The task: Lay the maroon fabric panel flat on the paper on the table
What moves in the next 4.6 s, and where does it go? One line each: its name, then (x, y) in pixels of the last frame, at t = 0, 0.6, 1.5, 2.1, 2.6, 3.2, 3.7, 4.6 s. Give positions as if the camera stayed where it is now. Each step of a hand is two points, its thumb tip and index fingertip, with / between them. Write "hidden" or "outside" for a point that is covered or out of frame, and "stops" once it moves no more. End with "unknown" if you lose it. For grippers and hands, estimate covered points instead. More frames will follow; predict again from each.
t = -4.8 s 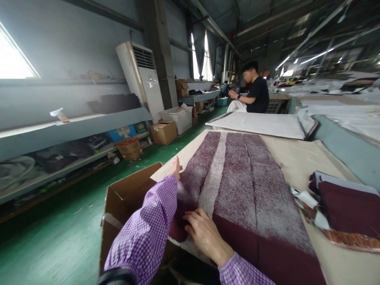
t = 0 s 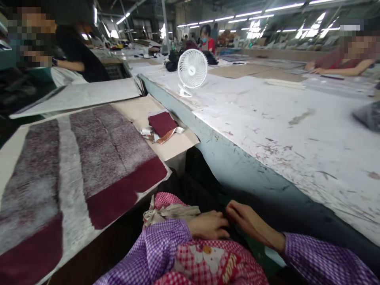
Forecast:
black smartphone: hidden hidden hidden (205, 170) (195, 195) (205, 202) stops
left hand: (228, 238)/(232, 232) outside (217, 224)/(220, 214) (172, 173)/(192, 167) (174, 180)/(187, 180) (177, 191)/(196, 179) (175, 194)/(196, 182) (176, 190)/(195, 180)
right hand: (227, 212)/(233, 222) (238, 240)/(244, 242) (252, 235)/(241, 230) (223, 181)/(221, 163) (213, 206)/(208, 186) (226, 203)/(220, 187) (226, 207)/(220, 189) (223, 206)/(219, 188)

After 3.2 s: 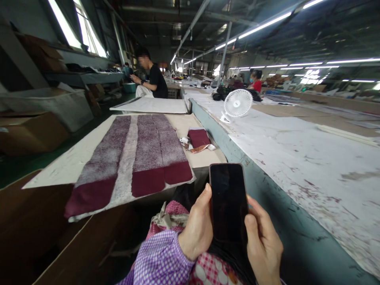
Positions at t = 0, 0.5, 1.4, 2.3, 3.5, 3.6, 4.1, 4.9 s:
black smartphone: (229, 203) (228, 203) (226, 202) (225, 200) (223, 200) (223, 201) (226, 202) (270, 236)
left hand: (209, 183)/(226, 181) (209, 184)/(227, 182) (209, 182)/(225, 181) (209, 181)/(226, 181) (207, 182)/(223, 182) (206, 182)/(224, 183) (209, 182)/(225, 185) (244, 253)/(254, 265)
right hand: (247, 213)/(245, 198) (247, 215)/(244, 200) (244, 214)/(243, 199) (243, 210)/(241, 198) (239, 207)/(237, 197) (239, 207)/(237, 196) (234, 205)/(229, 195) (280, 230)/(256, 234)

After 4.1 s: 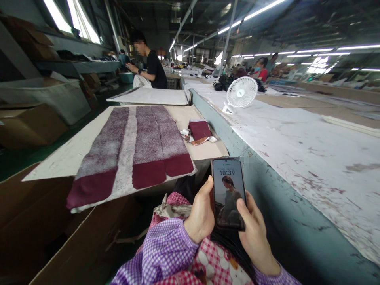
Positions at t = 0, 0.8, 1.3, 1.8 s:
black smartphone: (229, 193) (272, 226) (267, 254) (274, 271)
left hand: (212, 174)/(228, 177) (244, 241)/(254, 252) (240, 247)/(239, 251) (246, 246)/(248, 251)
right hand: (238, 197)/(232, 187) (283, 221)/(257, 224) (283, 266)/(262, 252) (269, 278)/(253, 256)

